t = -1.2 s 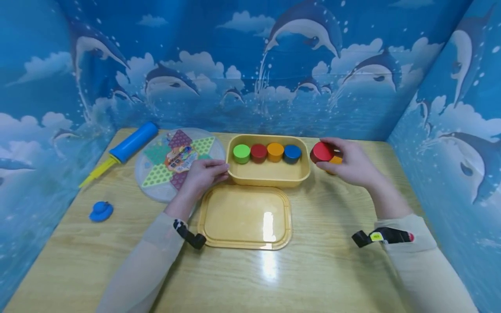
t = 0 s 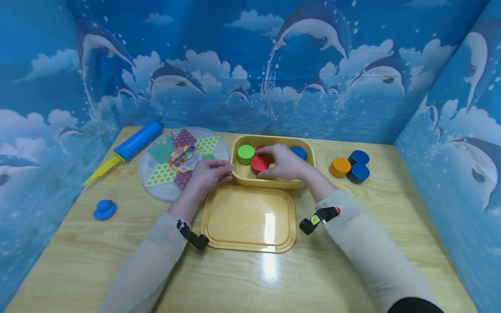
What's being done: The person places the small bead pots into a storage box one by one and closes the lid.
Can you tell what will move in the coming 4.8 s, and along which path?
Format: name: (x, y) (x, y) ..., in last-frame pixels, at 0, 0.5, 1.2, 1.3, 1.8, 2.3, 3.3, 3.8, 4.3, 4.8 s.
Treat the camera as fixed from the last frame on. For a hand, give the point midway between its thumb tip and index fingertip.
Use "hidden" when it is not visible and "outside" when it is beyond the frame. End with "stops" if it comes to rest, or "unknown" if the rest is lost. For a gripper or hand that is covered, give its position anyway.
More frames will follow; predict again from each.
red bead pot: (260, 165) (250, 169) (243, 168) stops
blue bead pot: (359, 173) (359, 173) (359, 173) (359, 173) (359, 173) (359, 173) (359, 173) (360, 173) (360, 173) (354, 163)
right hand: (255, 164) (246, 169) (243, 168) (243, 167) (258, 161) (287, 161) (359, 165) (361, 171) (360, 169) (352, 160)

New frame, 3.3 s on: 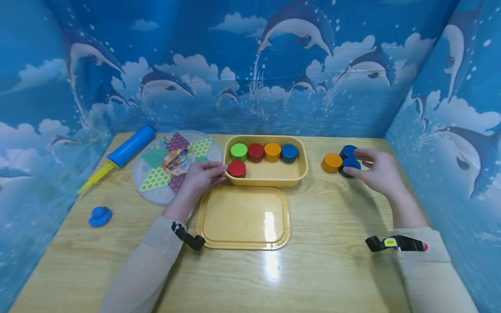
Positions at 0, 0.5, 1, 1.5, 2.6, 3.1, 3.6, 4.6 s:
blue bead pot: (350, 168) (350, 168) (351, 167) (343, 158) (276, 160) (264, 166) (257, 169) (254, 169)
right hand: (348, 159) (351, 166) (351, 164) (342, 155) (275, 160) (261, 166) (255, 168) (275, 156)

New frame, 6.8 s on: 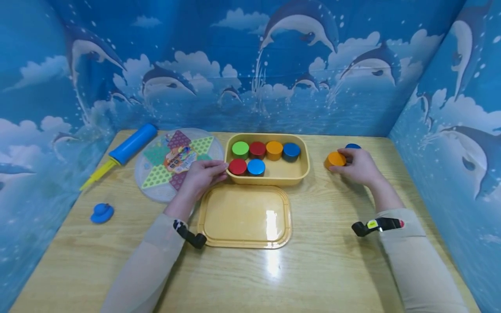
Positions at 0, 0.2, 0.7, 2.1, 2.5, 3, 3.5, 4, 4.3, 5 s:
orange bead pot: (335, 161) (336, 158) (330, 153) (283, 163) (278, 166) (274, 167) stops
right hand: (334, 159) (334, 155) (328, 148) (278, 163) (275, 165) (272, 167) (275, 164) (309, 148) (336, 140) (350, 149)

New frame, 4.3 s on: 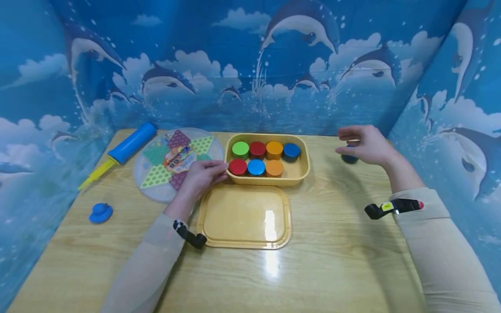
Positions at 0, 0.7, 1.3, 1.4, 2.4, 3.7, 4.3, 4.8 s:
blue bead pot: (350, 156) (352, 154) (345, 146) (340, 144) (300, 156) (292, 168) stops
left hand: (225, 164) (225, 164) (225, 164) (225, 164) (225, 164) (225, 165) (225, 162) (210, 155)
right hand: (337, 140) (350, 149) (342, 143) (337, 142) (295, 156) (287, 168) (291, 162) (304, 158)

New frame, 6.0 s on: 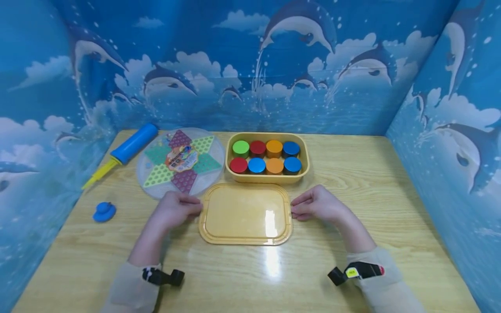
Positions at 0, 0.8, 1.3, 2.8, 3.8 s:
yellow storage box lid: (246, 214) (245, 212) (249, 195) (272, 143) (277, 141)
left hand: (200, 206) (199, 204) (199, 183) (214, 140) (228, 139)
right hand: (291, 207) (292, 208) (299, 193) (326, 139) (329, 144)

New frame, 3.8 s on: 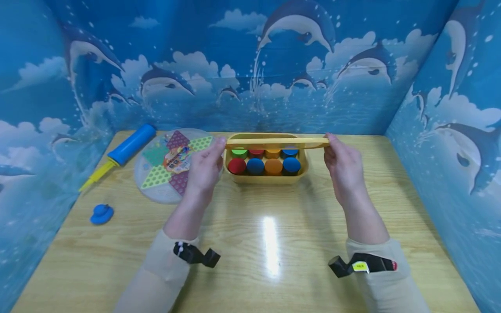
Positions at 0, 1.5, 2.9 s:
yellow storage box lid: (275, 143) (271, 150) (265, 155)
left hand: (226, 140) (232, 158) (230, 157)
right hand: (328, 145) (309, 157) (300, 158)

